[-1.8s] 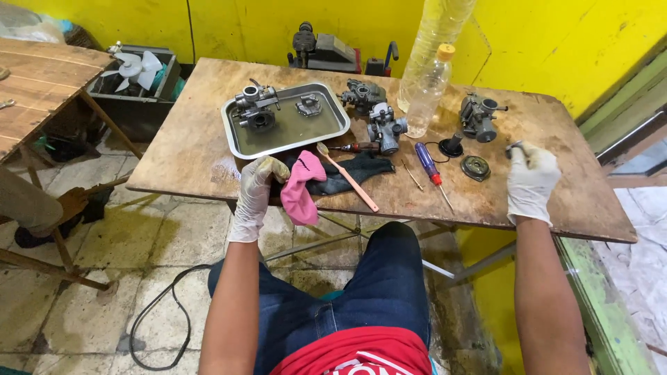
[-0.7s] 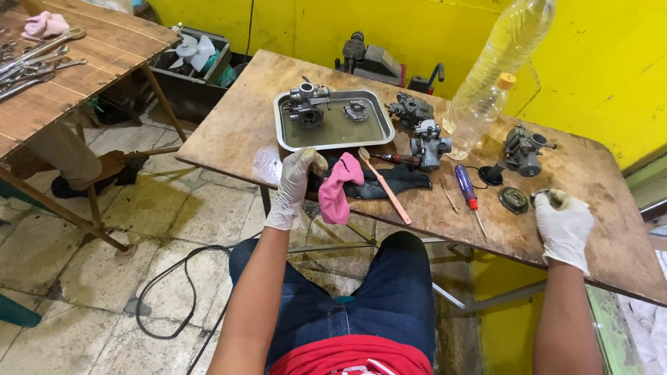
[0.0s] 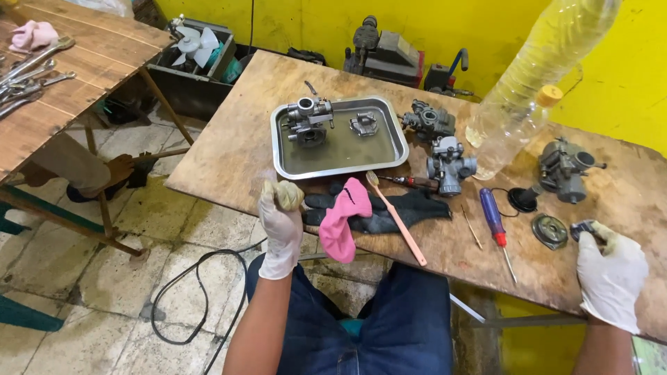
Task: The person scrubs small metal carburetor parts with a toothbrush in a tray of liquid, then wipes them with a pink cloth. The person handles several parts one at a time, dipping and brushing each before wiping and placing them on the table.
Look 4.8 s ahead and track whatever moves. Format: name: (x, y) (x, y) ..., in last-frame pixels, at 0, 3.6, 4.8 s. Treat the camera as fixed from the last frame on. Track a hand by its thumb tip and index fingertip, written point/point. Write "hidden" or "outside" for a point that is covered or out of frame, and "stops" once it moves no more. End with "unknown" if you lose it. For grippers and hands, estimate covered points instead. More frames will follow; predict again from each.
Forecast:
left hand: (269, 185)/(282, 205) (293, 164)/(295, 157) (293, 166)/(295, 160)

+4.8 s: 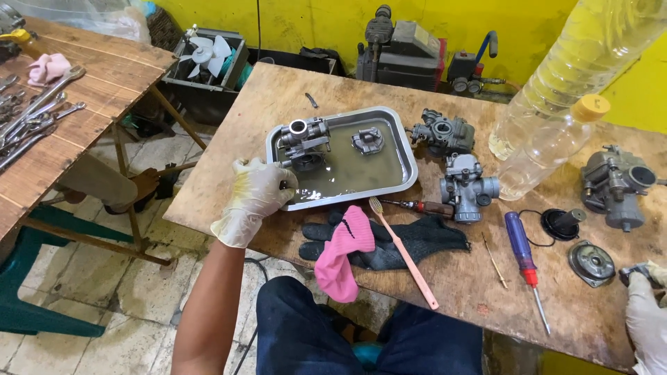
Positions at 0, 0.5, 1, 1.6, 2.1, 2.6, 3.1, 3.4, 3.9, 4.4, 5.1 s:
pink toothbrush: (402, 251) (402, 251) (402, 251) (398, 241) (419, 237) (380, 208) (315, 174) (307, 169) (325, 154) (328, 153) (334, 152)
small brass jet: hidden hidden (292, 181) (291, 185) (289, 185) (295, 175) (296, 186) (305, 186) (316, 184) (317, 185) (323, 184)
left hand: (291, 195)/(293, 188) (287, 182)/(291, 189) (285, 173)/(288, 187) (282, 170)/(290, 182) (279, 171)/(294, 183) (288, 167)/(288, 171) (282, 176)/(289, 171) (297, 175)/(300, 171) (307, 171)/(316, 169) (310, 173)/(318, 168) (310, 174)/(325, 173)

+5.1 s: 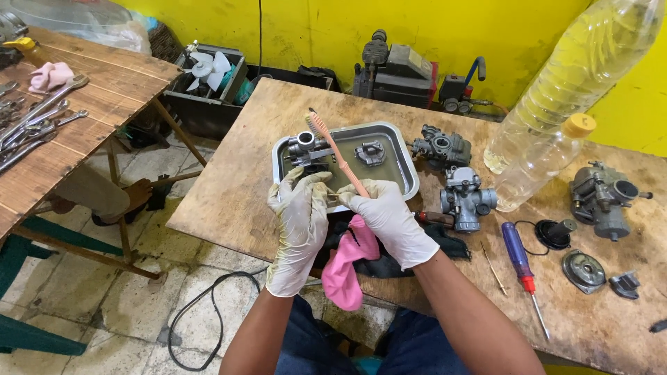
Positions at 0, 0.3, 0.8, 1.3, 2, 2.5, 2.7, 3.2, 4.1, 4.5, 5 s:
pink toothbrush: (343, 164) (344, 162) (351, 159) (353, 159) (358, 155) (358, 155) (356, 156) (349, 165) (337, 176) (337, 176) (340, 172)
left hand: (320, 185)/(334, 183) (316, 182)/(337, 188) (314, 186)/(338, 193) (329, 192)/(341, 201) (326, 193)/(338, 210) (327, 196)/(340, 213) (328, 198)/(341, 213) (321, 199)/(338, 212) (329, 201)/(340, 200) (324, 199)/(341, 198) (330, 200)/(341, 205)
right hand: (338, 198)/(340, 193) (335, 196)/(341, 191) (337, 195)/(341, 190) (335, 197)/(338, 189) (345, 187)/(348, 183) (349, 191)/(353, 189) (349, 192)/(353, 189) (342, 198)/(346, 193) (336, 208)/(336, 200) (338, 206)/(338, 199) (340, 200)/(340, 195)

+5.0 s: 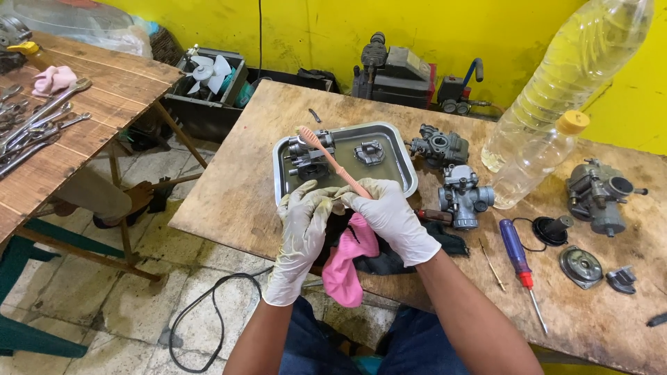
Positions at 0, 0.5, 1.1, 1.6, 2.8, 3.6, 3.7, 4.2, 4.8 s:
pink toothbrush: (340, 170) (335, 175) (333, 177) (346, 184) (381, 196) (374, 214) (377, 212) (394, 204) (392, 206)
small brass jet: (336, 199) (335, 203) (337, 199) (329, 196) (325, 198) (332, 180) (334, 180) hidden hidden
left hand: (329, 198)/(341, 203) (336, 204)/(341, 211) (338, 203)/(343, 209) (320, 196)/(332, 209) (315, 200)/(330, 195) (328, 182)/(341, 180) (328, 182)/(343, 182) (312, 174)/(326, 182) (331, 185)/(331, 182)
right hand: (340, 197)/(339, 193) (339, 203)/(338, 198) (340, 204)/(338, 203) (361, 193)/(363, 216) (386, 204)/(388, 198) (392, 226)/(385, 217) (389, 229)/(382, 219) (406, 224)/(401, 212) (405, 224)/(402, 210)

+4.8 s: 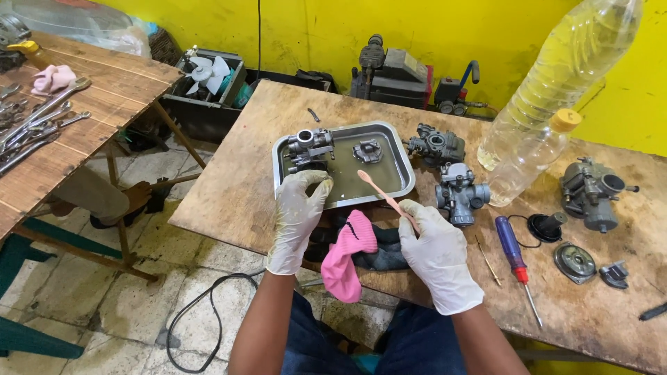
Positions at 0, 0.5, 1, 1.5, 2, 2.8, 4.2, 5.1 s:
pink toothbrush: (392, 202) (393, 200) (395, 195) (393, 196) (397, 198) (399, 201) (406, 197) (410, 203)
silver carburetor body with floats: (310, 147) (310, 147) (310, 147) (312, 143) (312, 138) (308, 139) (308, 143) (299, 135)
left hand: (332, 181)/(331, 178) (326, 189)/(327, 186) (323, 186)/(324, 180) (331, 178)/(340, 167) (341, 171)/(341, 171) (325, 186)/(332, 183) (326, 184)/(335, 179) (311, 170)/(322, 169)
right hand: (405, 219)/(401, 205) (406, 216)/(402, 204) (408, 211)/(402, 199) (407, 217)/(399, 200) (407, 218)/(399, 198) (409, 218)/(400, 202) (418, 215)/(410, 201) (423, 230)/(421, 206)

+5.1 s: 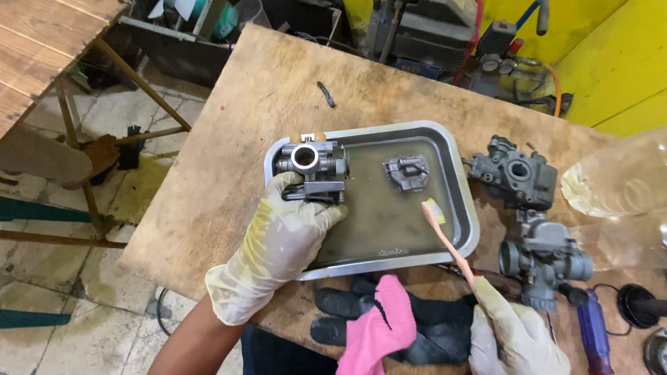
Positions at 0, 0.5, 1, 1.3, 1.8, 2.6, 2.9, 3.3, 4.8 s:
pink toothbrush: (465, 267) (466, 267) (466, 268) (464, 268) (461, 268) (463, 276) (464, 277) (462, 282) (444, 303)
silver carburetor body with floats: (312, 169) (318, 168) (324, 172) (328, 171) (332, 165) (325, 154) (320, 159) (321, 189) (321, 189)
left hand: (326, 212)/(343, 212) (321, 212)/(343, 214) (356, 222)/(358, 227) (367, 241)/(369, 229) (346, 227)/(352, 235) (338, 210)/(321, 210) (341, 223)/(319, 217) (353, 253)/(345, 256) (403, 317)/(402, 307)

